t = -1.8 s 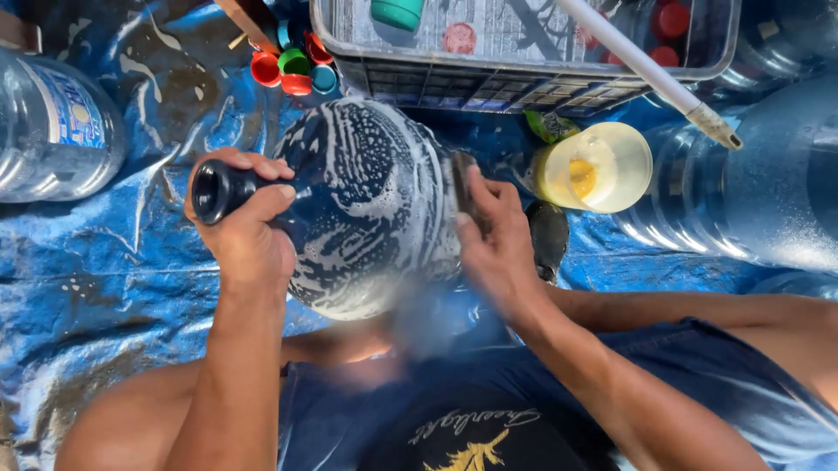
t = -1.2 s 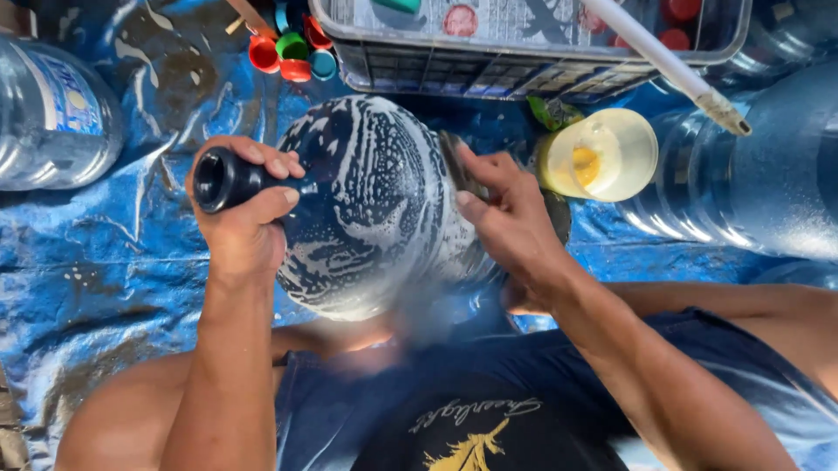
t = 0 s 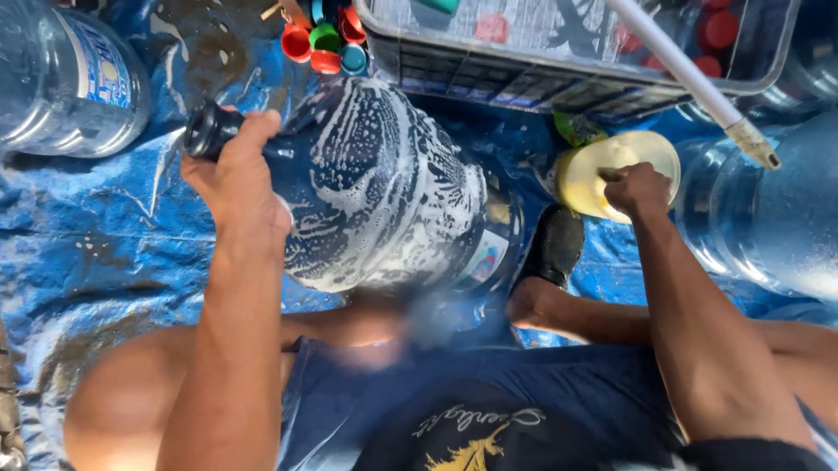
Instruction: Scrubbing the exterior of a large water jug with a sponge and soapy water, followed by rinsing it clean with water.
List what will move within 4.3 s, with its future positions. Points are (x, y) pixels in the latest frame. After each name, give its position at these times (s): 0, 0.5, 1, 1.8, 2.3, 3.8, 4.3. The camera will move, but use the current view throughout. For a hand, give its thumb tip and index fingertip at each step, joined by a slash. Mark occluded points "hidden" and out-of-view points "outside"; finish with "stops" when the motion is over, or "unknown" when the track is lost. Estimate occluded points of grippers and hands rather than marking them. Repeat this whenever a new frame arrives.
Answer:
large dark blue water jug: (373, 194) (370, 176) (363, 186) (362, 190) (371, 172) (372, 180) (357, 196)
dark scrubbing sponge: (610, 175) (429, 202) (441, 205) (458, 178) (473, 182) (433, 230) (442, 225)
left hand: (277, 115)/(234, 115) (264, 95)/(208, 96) (281, 125)/(236, 108) (276, 130)/(231, 113) (281, 145)/(231, 118) (280, 132)/(239, 116) (261, 116)/(217, 111)
right hand: (615, 183)/(612, 172) (453, 234)/(442, 188) (469, 244)/(441, 181) (463, 208)/(468, 162) (458, 206)/(479, 166) (419, 251)/(437, 203) (458, 254)/(443, 207)

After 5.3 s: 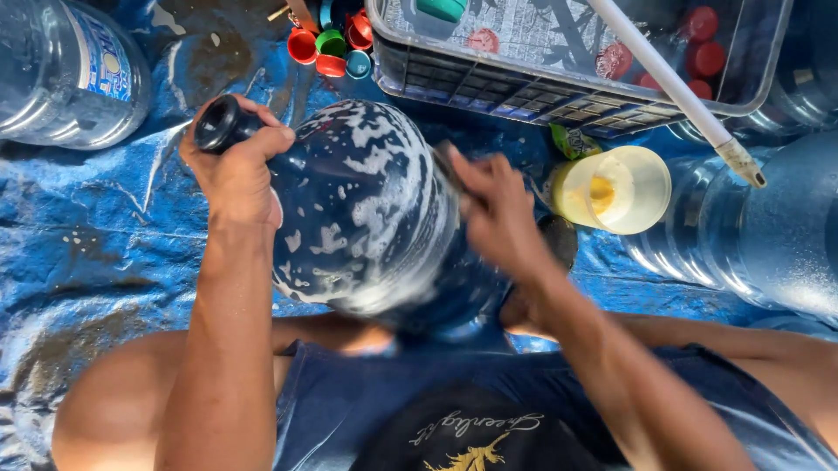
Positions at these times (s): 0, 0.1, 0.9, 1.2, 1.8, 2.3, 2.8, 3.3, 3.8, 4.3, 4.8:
large dark blue water jug: (372, 209) (371, 202) (376, 195) (376, 198) (399, 206) (388, 182) (386, 180) (399, 202) (384, 189) (381, 176) (372, 178)
dark scrubbing sponge: (449, 167) (435, 241) (463, 168) (461, 150) (480, 151) (599, 189) (476, 136) (468, 147) (450, 217) (474, 186) (442, 126)
left hand: (297, 135)/(257, 111) (292, 128)/(254, 108) (299, 132)/(257, 113) (279, 136)/(228, 123) (334, 154)/(295, 126) (294, 106)/(253, 96) (293, 115)/(248, 104) (324, 140)/(287, 122) (297, 142)/(254, 131) (306, 158)/(270, 127) (265, 103)/(234, 119)
right hand: (466, 202)/(449, 154) (449, 262)/(446, 205) (459, 206)/(461, 155) (457, 170)/(472, 151) (502, 165)/(481, 144) (602, 195)/(601, 200) (474, 170)/(481, 134) (466, 156)/(459, 131) (436, 237)/(455, 190) (477, 212)/(489, 166) (459, 152)/(462, 110)

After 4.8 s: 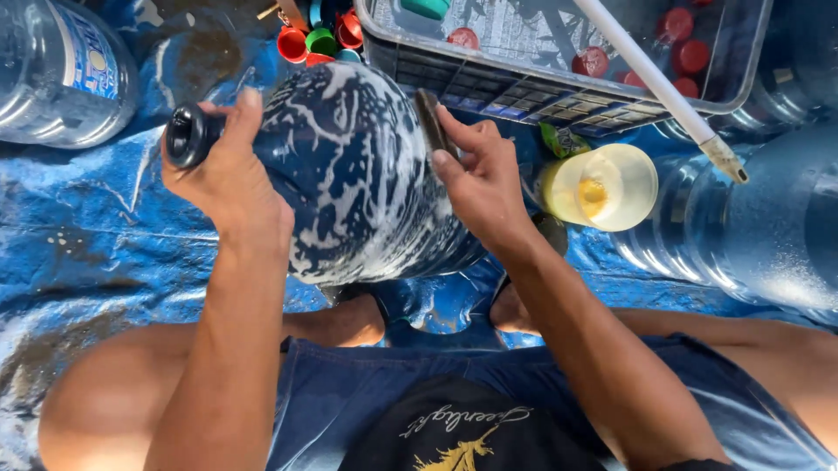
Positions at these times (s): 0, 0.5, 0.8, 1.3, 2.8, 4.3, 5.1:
large dark blue water jug: (359, 175) (367, 167) (380, 191) (368, 172) (351, 161) (342, 160) (332, 177)
dark scrubbing sponge: (429, 124) (472, 138) (458, 128) (476, 165) (486, 150) (460, 171) (443, 168)
left hand: (250, 99)/(219, 115) (300, 149)/(251, 124) (318, 177)/(277, 143) (298, 121)/(252, 93) (258, 95)/(211, 83) (240, 128)/(193, 95) (220, 129)/(162, 116)
right hand: (446, 150)/(449, 109) (476, 160)/(482, 118) (465, 144)/(464, 112) (488, 197)/(488, 150) (510, 184)/(519, 136) (472, 203)/(474, 157) (457, 208)/(450, 159)

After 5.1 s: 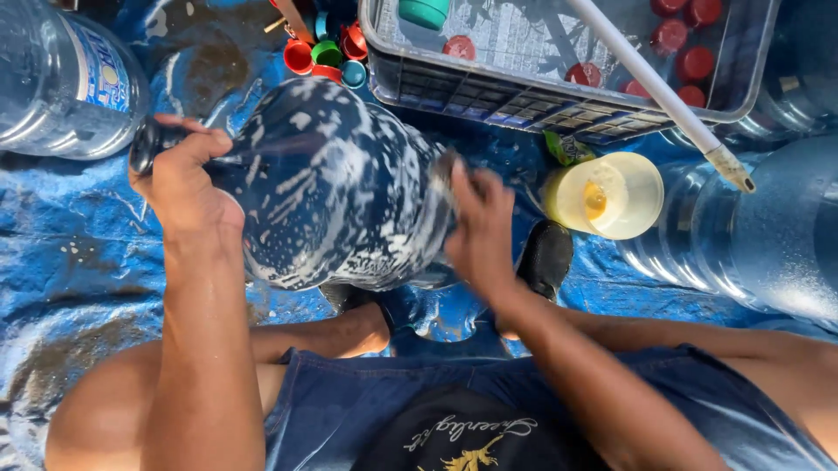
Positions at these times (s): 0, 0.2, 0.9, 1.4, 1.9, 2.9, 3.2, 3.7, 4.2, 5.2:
large dark blue water jug: (334, 186) (342, 166) (335, 186) (332, 197) (340, 181) (336, 198) (346, 206) (338, 206) (334, 187) (332, 191)
dark scrubbing sponge: (444, 177) (461, 142) (439, 228) (427, 243) (447, 223) (437, 252) (437, 161) (434, 159) (439, 237) (451, 197)
left hand: (222, 140)/(164, 129) (233, 146)/(187, 112) (209, 139)/(173, 136) (205, 115)/(181, 130) (231, 149)/(195, 126) (238, 135)/(175, 127) (259, 143)/(220, 125) (241, 155)/(200, 132) (228, 114)/(172, 105) (243, 172)/(197, 141)
right hand: (458, 215)/(451, 167) (470, 179)/(465, 133) (458, 256)/(447, 211) (432, 264)/(438, 212) (445, 238)/(454, 197) (458, 272)/(450, 227) (458, 185)/(442, 147) (443, 178)/(431, 150) (453, 260)/(447, 222) (461, 222)/(462, 175)

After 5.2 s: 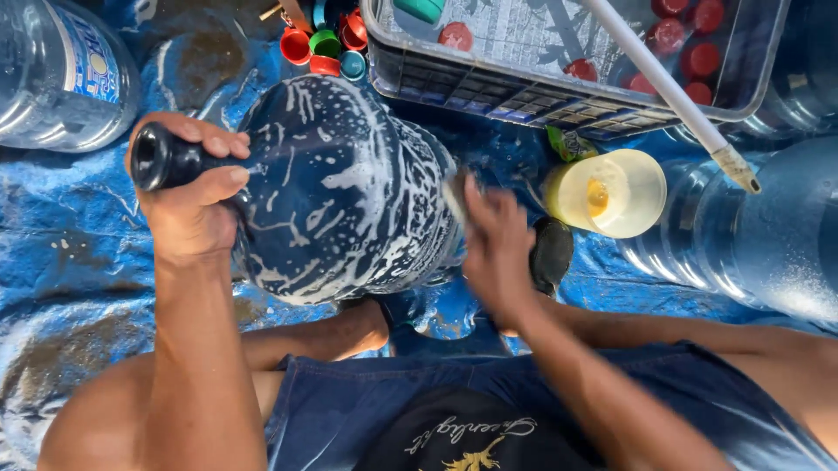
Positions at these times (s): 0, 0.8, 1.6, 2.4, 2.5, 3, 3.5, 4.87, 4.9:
large dark blue water jug: (338, 191) (355, 210) (361, 193) (371, 181) (367, 185) (367, 196) (371, 178) (338, 180) (337, 181)
dark scrubbing sponge: (457, 196) (459, 177) (617, 184) (496, 157) (490, 169) (479, 177) (507, 177) (475, 196) (483, 186)
left hand: (247, 172)/(200, 140) (269, 196)/(229, 163) (230, 147)/(190, 135) (257, 133)/(213, 118) (255, 140)/(214, 124) (257, 124)/(227, 129) (258, 181)/(220, 144) (197, 144)/(159, 151) (199, 145)/(158, 150)
right hand: (467, 222)/(468, 175) (467, 208)/(461, 164) (611, 193)/(634, 196) (522, 178)/(520, 139) (501, 188)/(499, 153) (486, 201)/(488, 168) (502, 196)/(514, 164) (472, 224)/(487, 181) (475, 213)/(487, 171)

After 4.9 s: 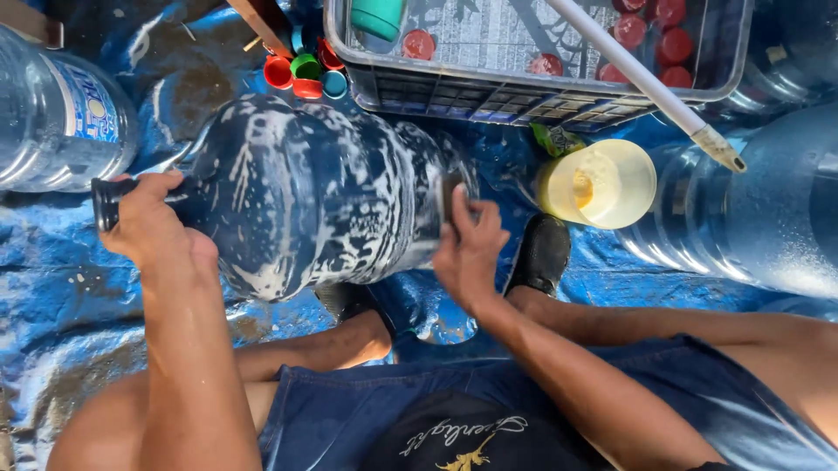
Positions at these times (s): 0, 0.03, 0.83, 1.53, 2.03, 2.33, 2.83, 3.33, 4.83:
large dark blue water jug: (314, 196) (314, 198) (308, 203) (314, 210) (314, 211) (311, 188) (310, 212) (314, 221) (302, 209)
dark scrubbing sponge: (450, 200) (458, 190) (439, 196) (432, 171) (442, 224) (454, 157) (437, 161) (421, 164) (431, 181)
left hand: (173, 174)/(137, 184) (175, 175)/(137, 183) (178, 181)/(147, 180) (200, 180)/(159, 171) (182, 181)/(149, 176) (186, 191)/(141, 163) (179, 181)/(146, 182) (191, 181)/(154, 177) (172, 179)/(127, 183)
right hand: (450, 228)/(459, 184) (454, 217)/(459, 174) (448, 224)/(442, 186) (442, 199)/(434, 162) (447, 242)/(448, 200) (460, 189)/(461, 146) (444, 183)/(443, 148) (435, 183)/(423, 152) (447, 209)/(436, 171)

